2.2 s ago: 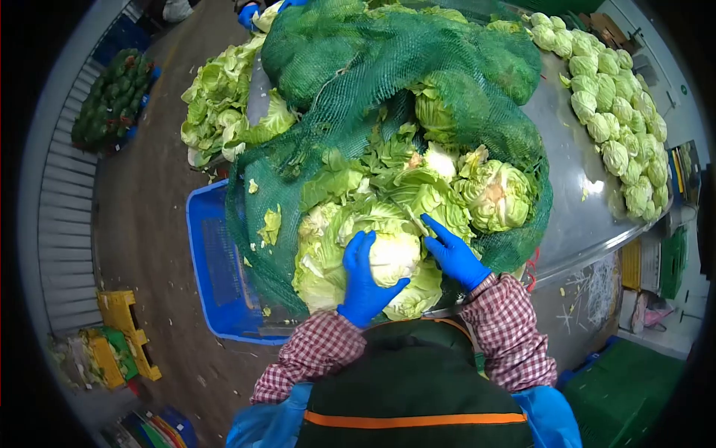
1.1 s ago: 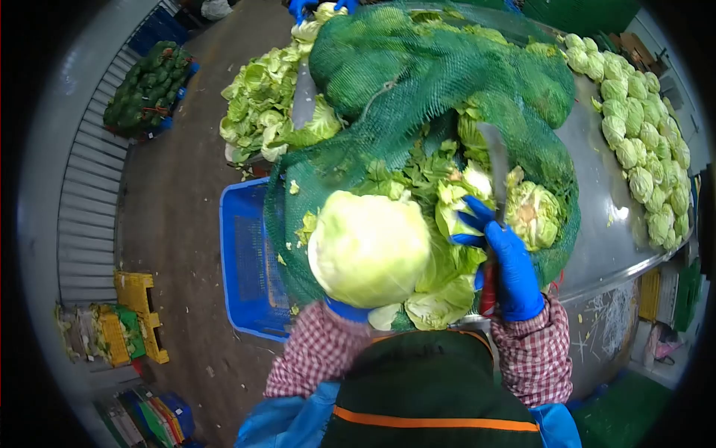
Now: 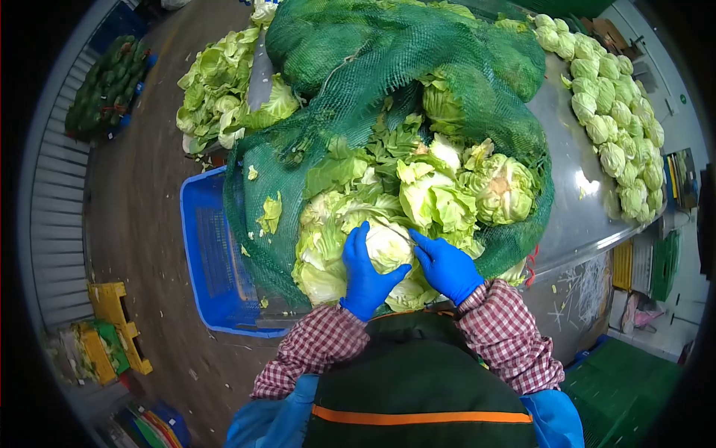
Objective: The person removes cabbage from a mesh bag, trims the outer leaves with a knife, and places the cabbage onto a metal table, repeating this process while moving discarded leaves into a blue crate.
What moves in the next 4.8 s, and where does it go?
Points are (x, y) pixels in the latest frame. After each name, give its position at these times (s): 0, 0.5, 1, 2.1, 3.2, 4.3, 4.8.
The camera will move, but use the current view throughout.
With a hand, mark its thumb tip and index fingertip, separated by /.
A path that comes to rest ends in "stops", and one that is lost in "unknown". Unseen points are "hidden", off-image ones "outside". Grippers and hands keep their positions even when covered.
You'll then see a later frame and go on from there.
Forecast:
red-handled knife: hidden (417, 215) (480, 198) (512, 196) (573, 171) (448, 205) (423, 210)
cabbage head: (383, 249) (377, 266) (325, 226) (371, 191) (619, 213) stops
cabbage head: (501, 189) (501, 189) (501, 189) (501, 189) (505, 195) (366, 239) (365, 234)
left hand: (404, 268)/(365, 225) (384, 312)/(351, 250) (342, 272)/(304, 209) (419, 213)/(399, 156) (506, 227)/(494, 188) (381, 276)/(339, 215) (372, 274)/(331, 208)
right hand: (416, 252)/(412, 233) (428, 235)/(422, 235) (432, 240)/(435, 221) (511, 220)/(496, 181) (575, 167)/(561, 162) (436, 229)/(431, 218) (408, 242)/(417, 221)

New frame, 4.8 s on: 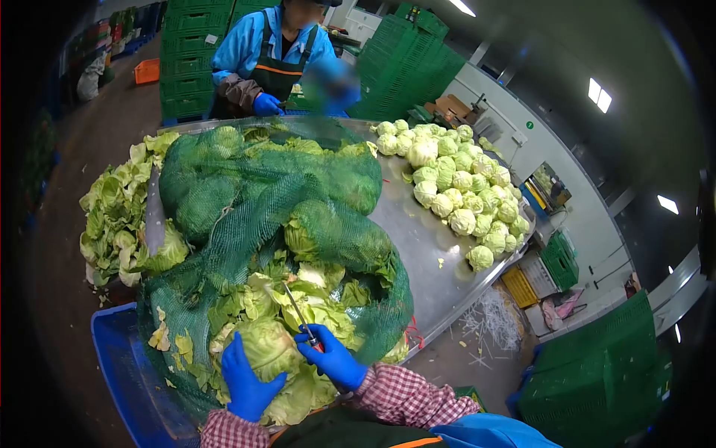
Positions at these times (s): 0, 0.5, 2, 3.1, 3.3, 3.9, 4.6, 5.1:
red-handled knife: (303, 321) (324, 356) (297, 344) (321, 327) (313, 346) (331, 324) (342, 330) (366, 354)
cabbage head: (266, 352) (269, 346) (280, 353) (295, 366) (295, 349) (299, 371) (321, 361) (328, 360)
left hand: (283, 378)/(237, 334) (290, 370)/(241, 330) (292, 370)/(256, 334) (311, 395)/(275, 355) (311, 366)/(272, 331) (308, 393)/(266, 360) (264, 384)/(253, 372) (336, 376)/(318, 337)
right hand: (299, 346)/(302, 331) (328, 364)/(320, 340) (327, 351)/(318, 335) (337, 351)/(328, 331) (335, 370)/(324, 351) (329, 328)/(327, 323) (341, 352)/(333, 334) (368, 358)/(365, 340)

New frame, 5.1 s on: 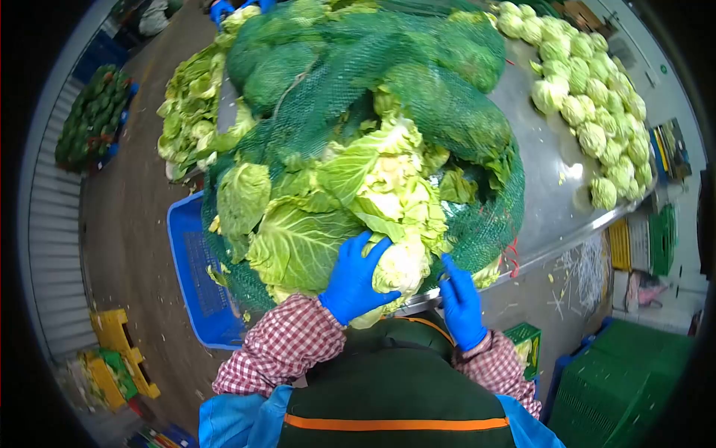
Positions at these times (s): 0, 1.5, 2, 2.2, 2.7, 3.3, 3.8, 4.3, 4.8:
red-handled knife: (443, 274) (423, 265) (441, 274) (493, 254) (442, 257) (380, 249) (387, 228) (405, 270) (410, 268)
cabbage head: (397, 267) (361, 257) (347, 256) (334, 277) (338, 262) (360, 251) (344, 263) (324, 247) (364, 284)
left hand: (397, 293)/(388, 238) (339, 267)/(321, 233) (294, 270)/(340, 246) (306, 259)/(335, 240) (328, 301)/(314, 234) (372, 270)/(344, 222) (347, 284)/(323, 233) (332, 298)/(271, 228) (327, 263)/(324, 222)
right hand: (443, 281)/(446, 256) (408, 275)/(396, 239) (392, 308)/(387, 256) (467, 268)/(448, 259) (428, 240)/(431, 229) (397, 281)/(390, 256) (388, 244)/(400, 237) (410, 230)/(388, 220) (412, 269)/(390, 259)

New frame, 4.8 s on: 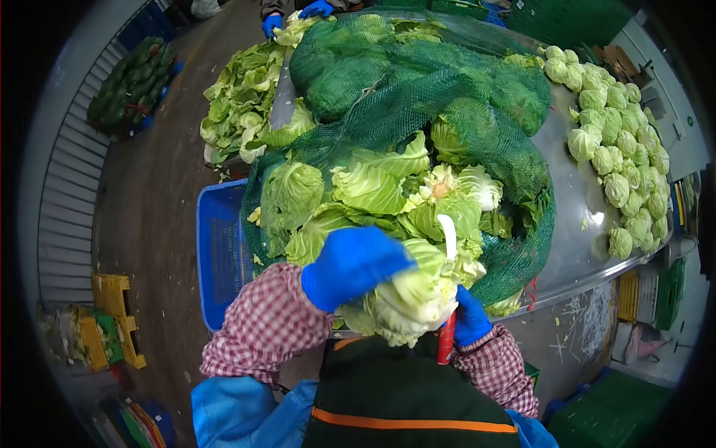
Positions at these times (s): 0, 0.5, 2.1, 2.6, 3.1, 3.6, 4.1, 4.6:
red-handled knife: (449, 286) (479, 274) (497, 324) (632, 222) (624, 170) (603, 182) (577, 196) (546, 211)
cabbage head: (412, 293) (413, 280) (499, 264) (642, 200) hidden hidden hidden hidden
green mesh bag: (414, 118) (414, 118) (414, 118) (434, 168) (455, 165) (392, 141) stops
bunch of loose cabbage leaves: (358, 207) (358, 207) (358, 207) (358, 207) (358, 207) (379, 217) (245, 250) (258, 262)
left hand: (394, 267)/(397, 230) (359, 269)/(393, 261) (505, 309)/(500, 241) (460, 131)/(445, 111) (533, 84)/(519, 71) (460, 301)/(444, 259) (283, 308)/(273, 298) (398, 217)/(399, 200)
right hand: (452, 286)/(429, 276) (440, 322)/(454, 253) (498, 250)/(505, 250) (652, 216)/(643, 205) (629, 144)/(620, 137) (424, 219)/(430, 175) (257, 244)/(281, 224) (532, 220)/(548, 208)

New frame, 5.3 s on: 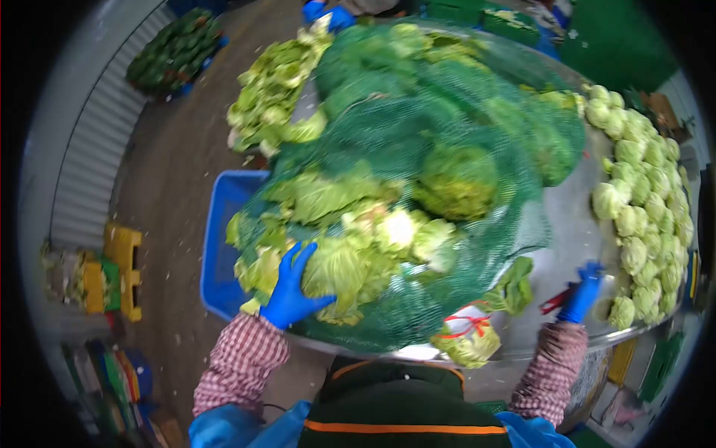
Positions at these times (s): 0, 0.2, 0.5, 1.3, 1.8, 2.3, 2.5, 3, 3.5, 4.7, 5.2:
red-handled knife: (565, 296) (478, 323) (380, 306) (369, 309) (362, 311) (394, 293) (385, 292) (382, 291) (399, 277) (405, 276) (477, 281)
cabbage head: (339, 274) (323, 277) (331, 288) (327, 274) (321, 274) (351, 305) (344, 312) (337, 302) (333, 321) (321, 321) (277, 276)
left hand: (332, 298)/(311, 248) (315, 300)/(296, 253) (309, 322)/(306, 286) (323, 292)/(301, 259) (277, 244)/(257, 216) (341, 321)/(330, 286) (332, 322)/(322, 289) (344, 326)/(325, 280) (310, 334)/(339, 301) (317, 355)/(292, 302) (249, 262)/(294, 250)
right hand: (590, 263)/(592, 260) (477, 274)/(482, 255) (367, 306)/(366, 291) (356, 298)/(365, 295) (349, 297)/(353, 294) (379, 310)/(392, 288) (367, 316)/(382, 292) (372, 308)/(383, 281) (390, 289)/(401, 266) (404, 298)/(411, 281) (444, 282)/(458, 264)

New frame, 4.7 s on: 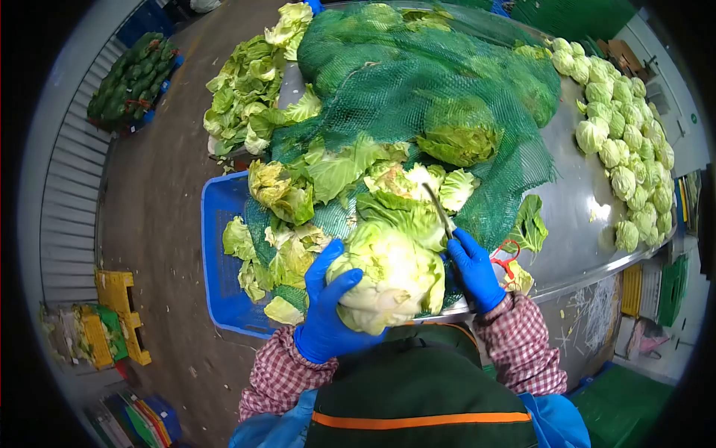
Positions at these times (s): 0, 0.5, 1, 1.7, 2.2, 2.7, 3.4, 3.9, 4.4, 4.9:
red-handled knife: (443, 222) (520, 200) (439, 246) (416, 246) (459, 207) (464, 224) (438, 266) (417, 241) (444, 212) (497, 212)
cabbage head: (386, 278) (321, 246) (379, 269) (401, 260) (384, 285) (352, 238) (384, 251) (400, 257) (389, 274) (334, 228)
left hand: (387, 320)/(356, 261) (287, 235)/(334, 213) (391, 296)/(353, 244) (415, 284)/(382, 239) (374, 310)/(357, 252) (299, 243)/(333, 219) (392, 278)/(354, 230) (415, 276)/(380, 233) (392, 318)/(358, 237) (291, 243)/(346, 218)
right hand: (448, 243)/(447, 228) (492, 207)/(496, 192) (429, 273)/(432, 251) (435, 271)/(427, 248) (445, 228)/(449, 225) (442, 251)/(443, 226) (426, 276)/(430, 254) (433, 273)/(426, 248) (438, 230)/(443, 239) (470, 230)/(474, 214)

